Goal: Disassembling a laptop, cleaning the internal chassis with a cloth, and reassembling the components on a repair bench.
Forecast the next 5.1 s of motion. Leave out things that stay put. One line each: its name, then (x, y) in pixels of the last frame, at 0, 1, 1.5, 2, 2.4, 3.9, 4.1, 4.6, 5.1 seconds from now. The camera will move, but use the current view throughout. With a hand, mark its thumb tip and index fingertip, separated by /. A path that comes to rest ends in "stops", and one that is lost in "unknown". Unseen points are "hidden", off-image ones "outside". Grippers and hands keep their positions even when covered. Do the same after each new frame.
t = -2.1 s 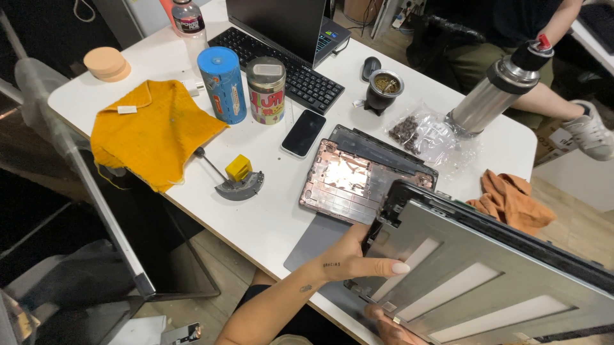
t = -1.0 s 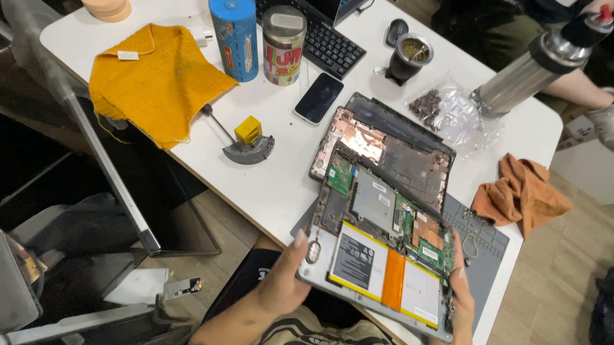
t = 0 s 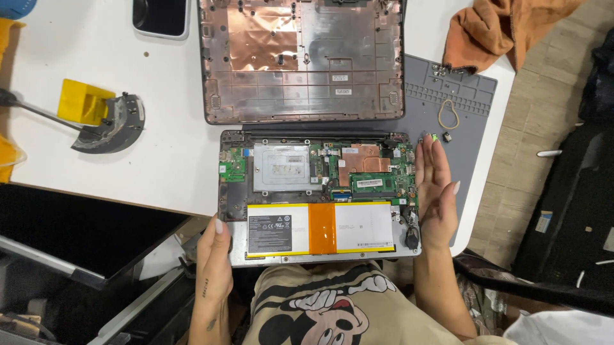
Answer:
opened laptop with exposed battery and circuit boards: (319, 198) (309, 191) (313, 188) (313, 182) (313, 182) (313, 182) (313, 182) (314, 185) (308, 166)
metal tweezers: hidden (427, 178) (427, 178) (427, 178) (427, 178) (471, 203) (472, 213) (457, 232) (453, 244)
left hand: (220, 221)/(244, 207) (239, 227)/(228, 241) (227, 228)/(215, 247) (197, 218)/(199, 230) (215, 231)/(215, 212) (285, 222)/(277, 233) (273, 220)/(290, 215) (301, 236)/(292, 213) (291, 218)/(284, 180)
right hand: (456, 183)/(435, 144) (494, 192)/(462, 154) (469, 223)/(459, 213) (500, 214)/(489, 208) (466, 179)/(494, 167) (478, 203)/(470, 203) (445, 206)/(459, 209) (442, 217)/(444, 217) (453, 217)/(446, 217)

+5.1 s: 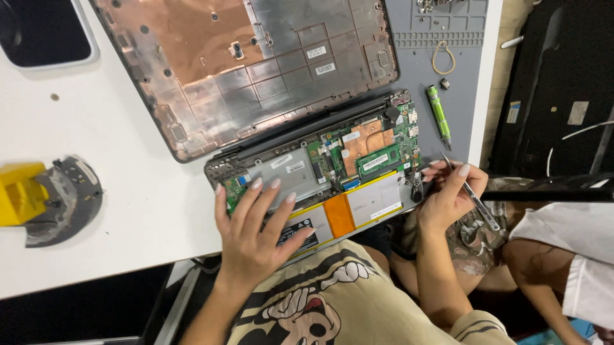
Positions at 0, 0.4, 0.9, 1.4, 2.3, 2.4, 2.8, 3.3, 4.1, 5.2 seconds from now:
opened laptop with exposed battery and circuit boards: (319, 175) (315, 171) (334, 194) (350, 209) (356, 193) (357, 191) (353, 185) (348, 184) (345, 184) (327, 185)
metal tweezers: (472, 195) (466, 194) (452, 198) (458, 218) (479, 197) (474, 199) (489, 196) (484, 191) (491, 203) (485, 176)
left hand: (312, 227)/(296, 197) (307, 223)/(294, 197) (302, 230)/(265, 213) (319, 259)/(273, 241) (327, 266)/(276, 234) (327, 270)/(286, 236) (318, 268)/(266, 251) (316, 265)/(273, 255) (320, 264)/(278, 253) (281, 224)/(271, 217)
right hand: (467, 167)/(458, 167) (465, 169)/(457, 169) (443, 178)/(437, 184) (446, 200)/(445, 210) (474, 176)/(468, 175) (468, 179)/(465, 178) (485, 176)/(482, 177) (480, 178)/(478, 179) (487, 182)/(476, 179) (464, 156)/(485, 165)

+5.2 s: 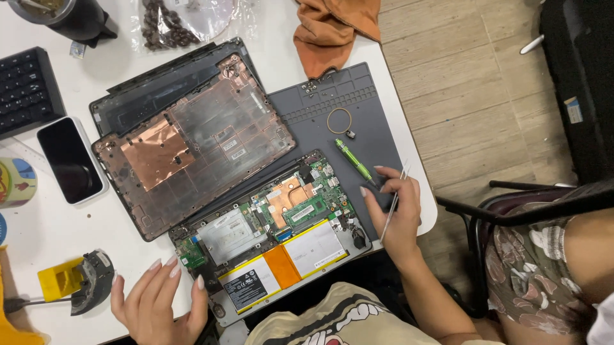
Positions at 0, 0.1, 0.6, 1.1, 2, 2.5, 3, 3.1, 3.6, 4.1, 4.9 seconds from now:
metal tweezers: (393, 204) (389, 199) (399, 202) (399, 195) (384, 193) (374, 146) (376, 147) (377, 147) (376, 150) (380, 149) (391, 139)
green precision screwdriver: (355, 161) (355, 161) (355, 161) (367, 177) (248, 131) (237, 144) stops
small silver and black cube piece: (350, 134) (350, 134) (350, 134) (350, 134) (350, 134) (350, 134) (352, 135) (354, 133) (354, 132) (352, 131) (361, 123)
left hand: (196, 276)/(180, 270) (207, 252)/(201, 246) (326, 173)/(330, 164) (355, 164)/(358, 161) (243, 141)/(240, 124) (247, 178)/(244, 164) (337, 136)/(333, 120) (346, 132)/(343, 115) (351, 132)/(351, 114) (342, 128)/(347, 116) (346, 85)/(353, 80)
right hand: (366, 190)/(383, 194) (365, 187)/(381, 193) (378, 183)/(387, 193) (368, 181)/(387, 186) (359, 178)/(372, 185) (345, 145)/(363, 140) (345, 139)/(366, 143) (350, 135)/(369, 143) (349, 134)/(366, 143) (350, 133)/(369, 139) (358, 124)/(377, 129)

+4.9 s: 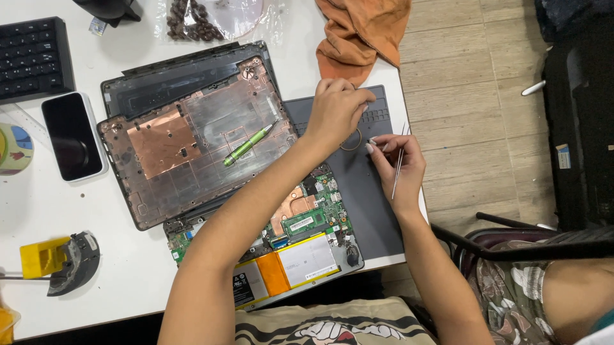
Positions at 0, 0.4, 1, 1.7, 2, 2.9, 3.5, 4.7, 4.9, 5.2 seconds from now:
metal tweezers: (399, 163) (402, 162) (401, 164) (400, 163) (397, 161) (391, 118) (400, 115) stops
small silver and black cube piece: (371, 143) (370, 143) (366, 144) (365, 144) (363, 144) (368, 104) (369, 102) (376, 100) stops
left hand: (362, 104)/(370, 100) (358, 103)/(369, 98) (365, 147)/(375, 128) (364, 146)/(366, 130) (358, 141)/(363, 128) (338, 112)/(347, 97) (363, 111)/(373, 93) (355, 105)/(370, 93) (355, 109)/(370, 96) (350, 101)/(367, 91)
right hand: (369, 144)/(387, 151) (372, 142)/(387, 149) (371, 144)/(388, 155) (370, 148)/(386, 152) (366, 147)/(382, 152) (371, 103)/(380, 108) (371, 100)/(393, 106) (379, 95)/(400, 103) stops

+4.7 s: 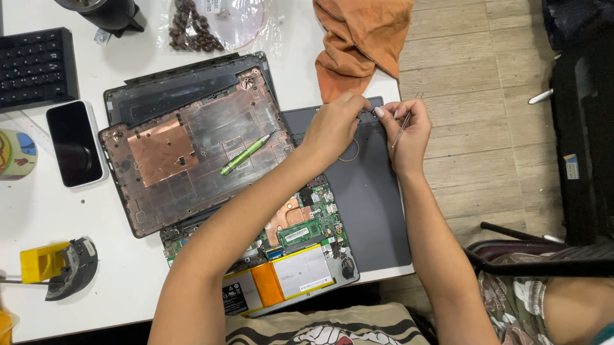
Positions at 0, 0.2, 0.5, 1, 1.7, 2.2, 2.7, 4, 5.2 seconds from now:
opened laptop with exposed battery and circuit boards: (264, 249) (264, 249) (264, 249) (264, 249) (264, 249) (264, 249) (264, 249) (258, 261) (248, 261)
metal tweezers: (405, 123) (404, 124) (403, 124) (399, 121) (437, 122) (423, 127) (408, 151) (363, 290) (354, 292)
small silver and black cube piece: (374, 111) (375, 112) (377, 111) (379, 109) (415, 109) (395, 117) (382, 157) (377, 164) (377, 164)
left hand: (353, 116)/(368, 105) (353, 120)/(368, 108) (348, 112)/(365, 103) (360, 190)/(364, 179) (360, 118)/(357, 115) (360, 112)/(359, 111) (242, 189)/(245, 181) (184, 324)/(174, 313) (222, 306)/(221, 300)
right hand: (378, 106)/(398, 115) (377, 106)/(398, 116) (379, 104)/(397, 114) (382, 103)/(398, 110) (415, 109)/(423, 117) (400, 112)/(414, 121) (383, 153)/(398, 156) (358, 274)/(350, 266) (347, 277)/(342, 271)

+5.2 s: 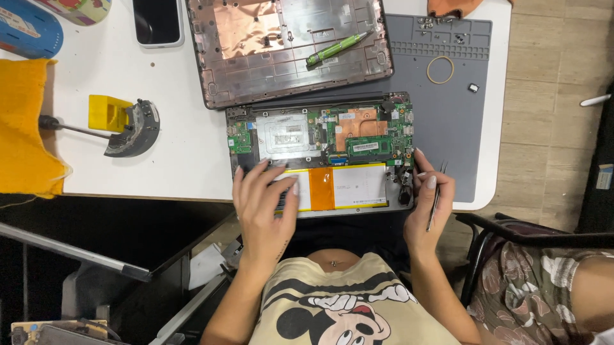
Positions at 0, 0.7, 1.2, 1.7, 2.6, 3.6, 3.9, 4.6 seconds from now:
metal tweezers: (436, 197) (445, 192) (439, 187) (488, 167) (481, 144) (439, 121) stops
green precision screwdriver: (337, 49) (337, 49) (337, 49) (337, 49) (326, 47) (403, 28) (401, 27) (403, 14)
left hand: (294, 187)/(296, 180) (333, 179)/(334, 163) (353, 186)/(348, 159) (290, 153)/(290, 146) (316, 59)/(307, 55) (400, 52)/(395, 56) (404, 59)/(407, 72) (421, 43)/(417, 58)
right hand: (434, 180)/(422, 179) (446, 174)/(430, 176) (431, 169)/(423, 169) (499, 142)/(466, 125) (458, 142)/(452, 160) (435, 132)/(446, 144) stops

